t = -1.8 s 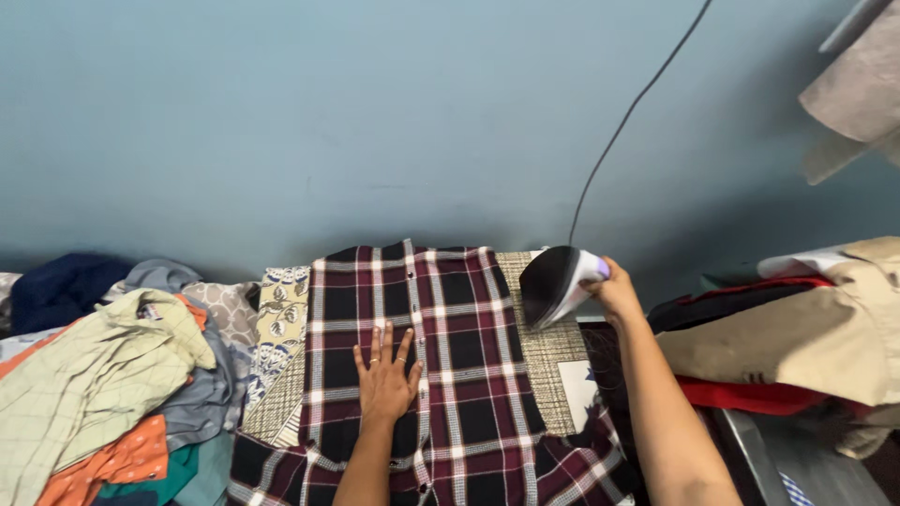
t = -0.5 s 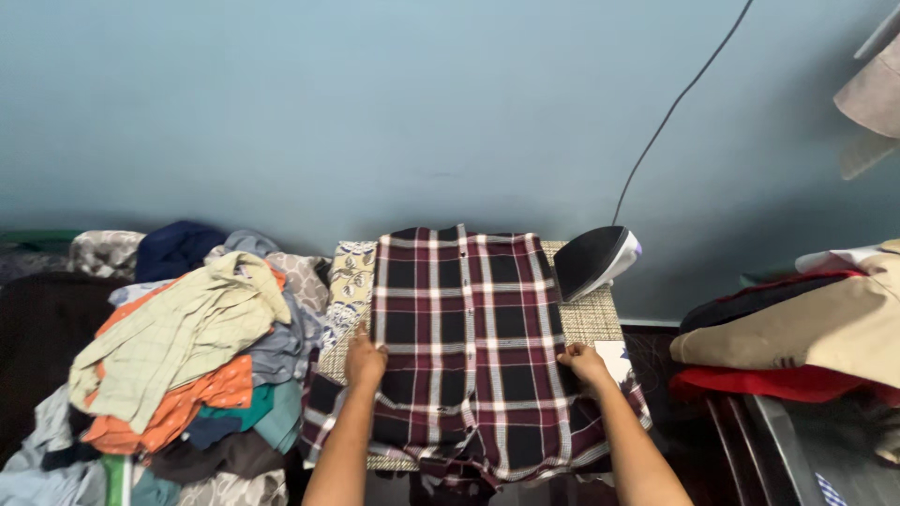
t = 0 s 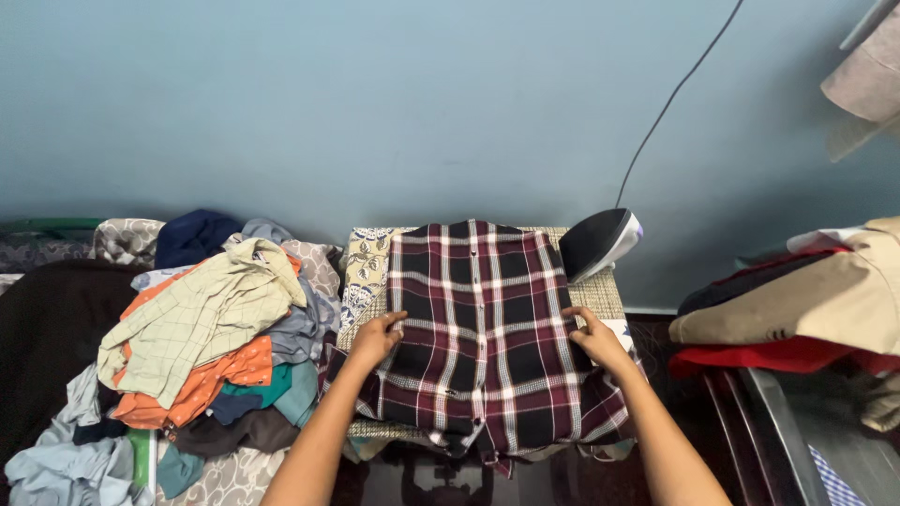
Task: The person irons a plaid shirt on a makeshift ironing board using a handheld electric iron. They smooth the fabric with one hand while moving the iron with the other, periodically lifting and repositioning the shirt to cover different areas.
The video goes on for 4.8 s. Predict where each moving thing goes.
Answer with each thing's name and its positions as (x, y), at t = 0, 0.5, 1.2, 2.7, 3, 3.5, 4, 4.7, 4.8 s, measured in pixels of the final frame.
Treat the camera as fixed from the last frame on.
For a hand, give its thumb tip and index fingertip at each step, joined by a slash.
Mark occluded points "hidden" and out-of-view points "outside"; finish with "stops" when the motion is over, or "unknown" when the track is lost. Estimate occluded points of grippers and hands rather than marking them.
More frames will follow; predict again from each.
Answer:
maroon and black plaid shirt: (478, 344) (480, 366) stops
white and purple electric iron: (602, 243) (602, 243) (602, 243) (602, 243) (605, 249) (569, 297) (517, 311) (499, 277) (504, 289)
left hand: (400, 334)/(404, 313) (401, 371)/(405, 368) (484, 340)/(476, 314) (487, 333)/(477, 304) (485, 336)/(476, 307) stops
right hand: (575, 338)/(568, 318) (568, 368)/(574, 340) (512, 358)/(507, 340) (637, 256)/(656, 229) (613, 258)/(620, 245) (563, 296)/(574, 288) (510, 302)/(523, 290) (495, 262)/(512, 258) (500, 272)/(518, 269)

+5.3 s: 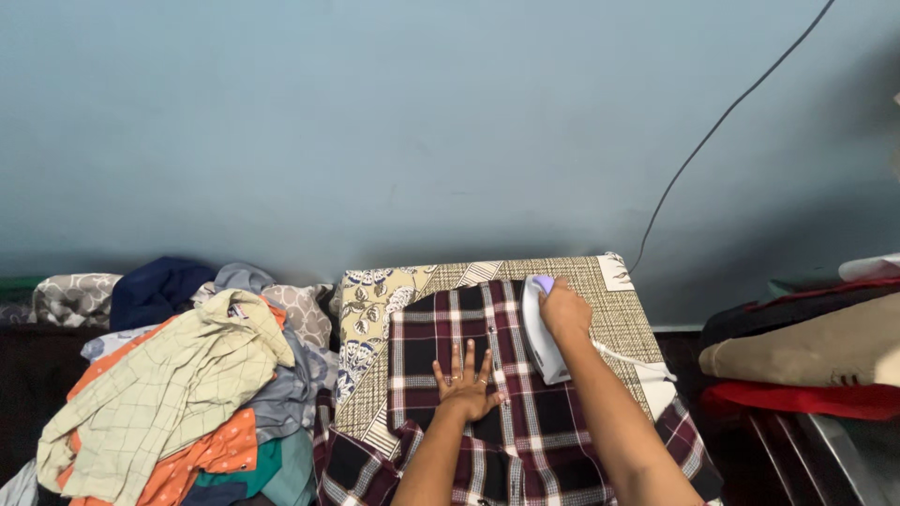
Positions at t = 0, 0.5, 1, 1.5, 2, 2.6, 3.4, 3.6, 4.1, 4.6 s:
white and purple electric iron: (546, 326) (577, 362) (582, 371) (573, 350) (571, 347) (548, 337) (529, 334) (545, 365) (549, 383) (462, 379)
left hand: (505, 395)/(488, 351) (508, 394)/(491, 349) (506, 393)/(489, 347) (505, 394)/(487, 348) (504, 395)/(488, 348) (506, 394)/(487, 348) (505, 401)/(486, 353) (508, 399)/(490, 353) (441, 389)/(422, 361) (417, 420)/(382, 357)
right hand: (540, 292)/(560, 289) (573, 328)/(595, 326) (581, 333)/(605, 334) (574, 314)/(596, 315) (565, 314)/(585, 310) (539, 308)/(558, 299) (513, 310)/(528, 295) (530, 341)/(540, 324) (539, 357)/(556, 349) (442, 354)/(456, 337)

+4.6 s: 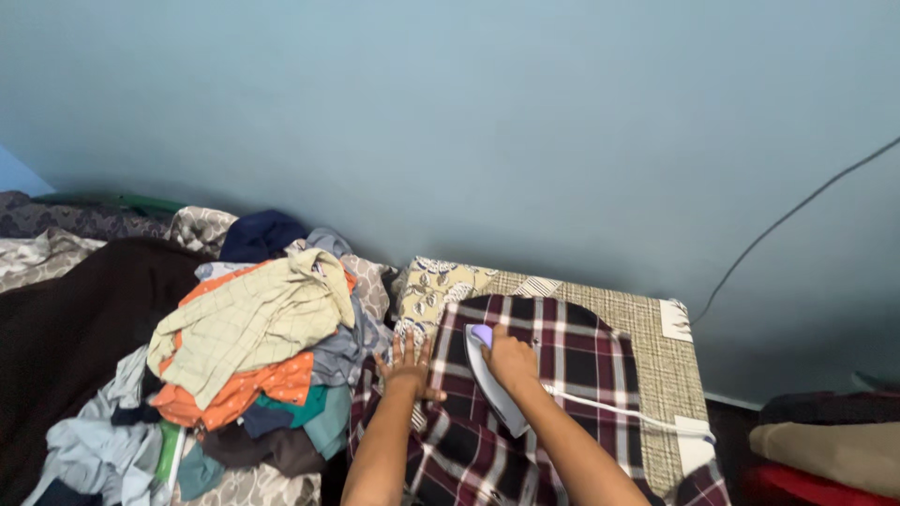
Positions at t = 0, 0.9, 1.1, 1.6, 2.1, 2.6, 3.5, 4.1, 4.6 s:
white and purple electric iron: (495, 375) (469, 360) (472, 355) (466, 362) (488, 344) (487, 360) (511, 309) (558, 286) (554, 325)
left hand: (445, 401)/(427, 336) (439, 403)/(433, 336) (441, 404)/(435, 337) (441, 398)/(422, 327) (440, 401)/(421, 330) (439, 392)/(418, 330) (497, 405)/(462, 341) stops
right hand: (483, 347)/(498, 336) (460, 331)/(481, 326) (460, 327)/(481, 318) (457, 332)/(476, 324) (483, 312)/(505, 311) (482, 330)/(501, 321) (496, 297)/(505, 283) (548, 272)/(563, 263) (542, 307)/(556, 296)

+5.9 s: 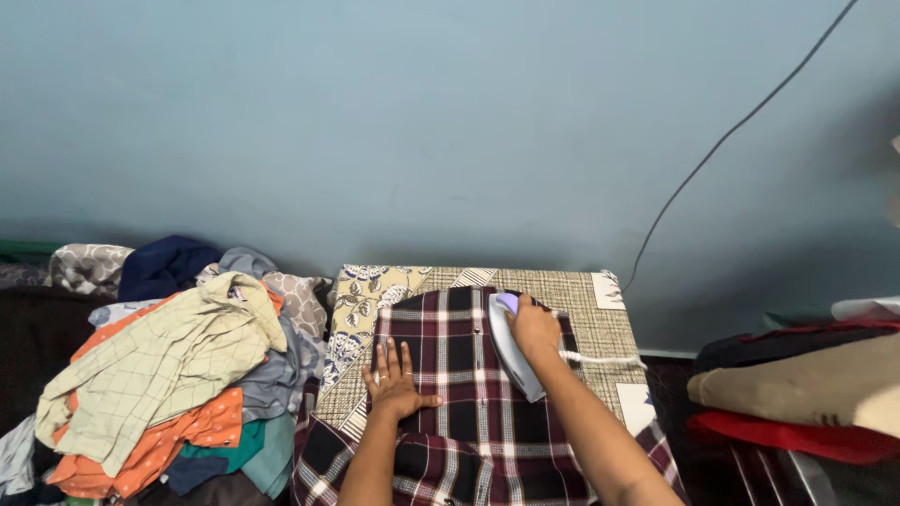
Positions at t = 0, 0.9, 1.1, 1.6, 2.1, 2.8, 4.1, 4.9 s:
maroon and black plaid shirt: (481, 410) (481, 410) (481, 410) (481, 410) (481, 410) (481, 410) (478, 403) (465, 353)
white and purple electric iron: (516, 342) (541, 330) (553, 347) (565, 369) (620, 363) (617, 286) (627, 295) (627, 295)
left hand: (443, 402)/(400, 344) (439, 400)/(397, 341) (441, 389)/(401, 334) (506, 395)/(468, 343) (502, 393)/(474, 341) (502, 398)/(471, 345) (404, 446)/(412, 424) (429, 384)/(434, 367)
right hand: (506, 312)/(526, 304) (535, 298)/(554, 293) (545, 313)/(564, 309) (549, 339)/(568, 329) (598, 332)/(608, 326) (617, 297)/(627, 273) (592, 463)/(591, 423) (568, 382)/(577, 369)

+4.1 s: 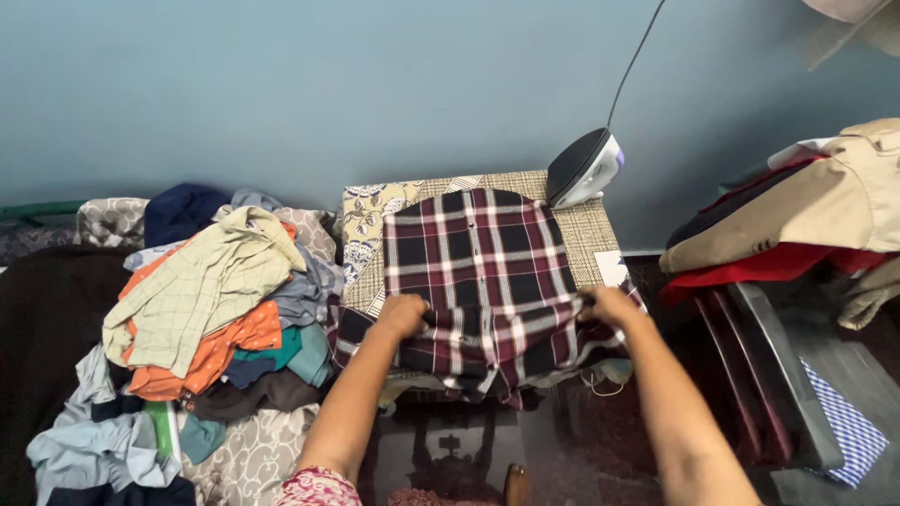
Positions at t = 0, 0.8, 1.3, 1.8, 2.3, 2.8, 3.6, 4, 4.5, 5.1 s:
maroon and black plaid shirt: (481, 292) (465, 250) (478, 242) (471, 249) (470, 231) (494, 194) (461, 148) (473, 183) (455, 59) (463, 256)
left hand: (424, 329)/(428, 312) (439, 269)/(441, 256) (553, 284)/(556, 281) (570, 280)/(567, 272) (553, 197)/(569, 185) (497, 68)/(500, 49) outside (327, 21)/outside outside (356, 320)/(371, 304)
right hand: (579, 320)/(575, 293) (552, 260)/(560, 251) (577, 318)/(574, 306) (581, 327)/(576, 309) (561, 327)/(571, 304) (411, 305)/(425, 258) (611, 104)/(610, 105) (672, 55)/(686, 52) outside (614, 292)/(612, 273)

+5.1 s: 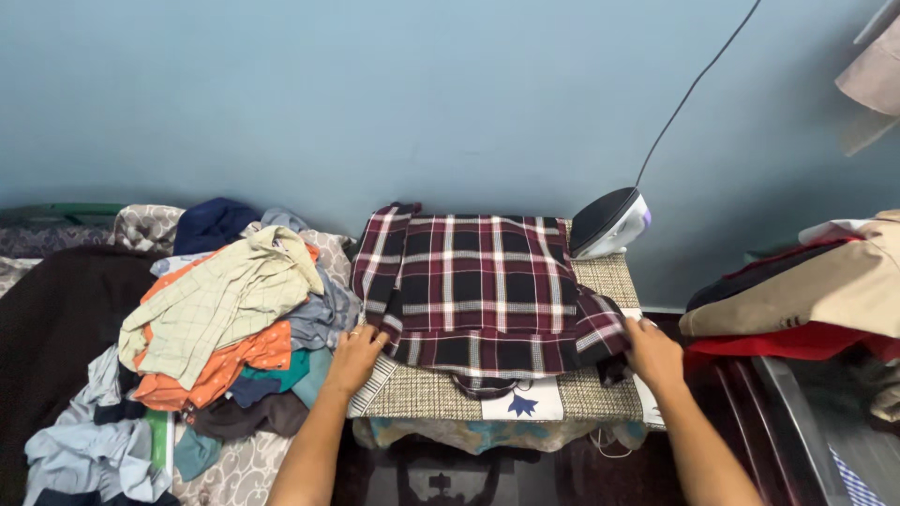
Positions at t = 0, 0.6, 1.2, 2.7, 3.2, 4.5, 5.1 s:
white and purple electric iron: (610, 224) (610, 224) (610, 224) (577, 274) (553, 345) (524, 358) (513, 349)
left hand: (369, 346)/(385, 332) (374, 332)/(370, 326) (455, 316)/(459, 305) (515, 356)/(512, 325) (516, 402)/(518, 362) (434, 402)/(402, 339) (426, 400)/(380, 339)
right hand: (631, 345)/(631, 324) (664, 322)/(657, 300) (648, 318)/(658, 304) (570, 250)/(586, 249) (537, 319)/(553, 313) (507, 347)/(521, 331) (491, 329)/(507, 319)

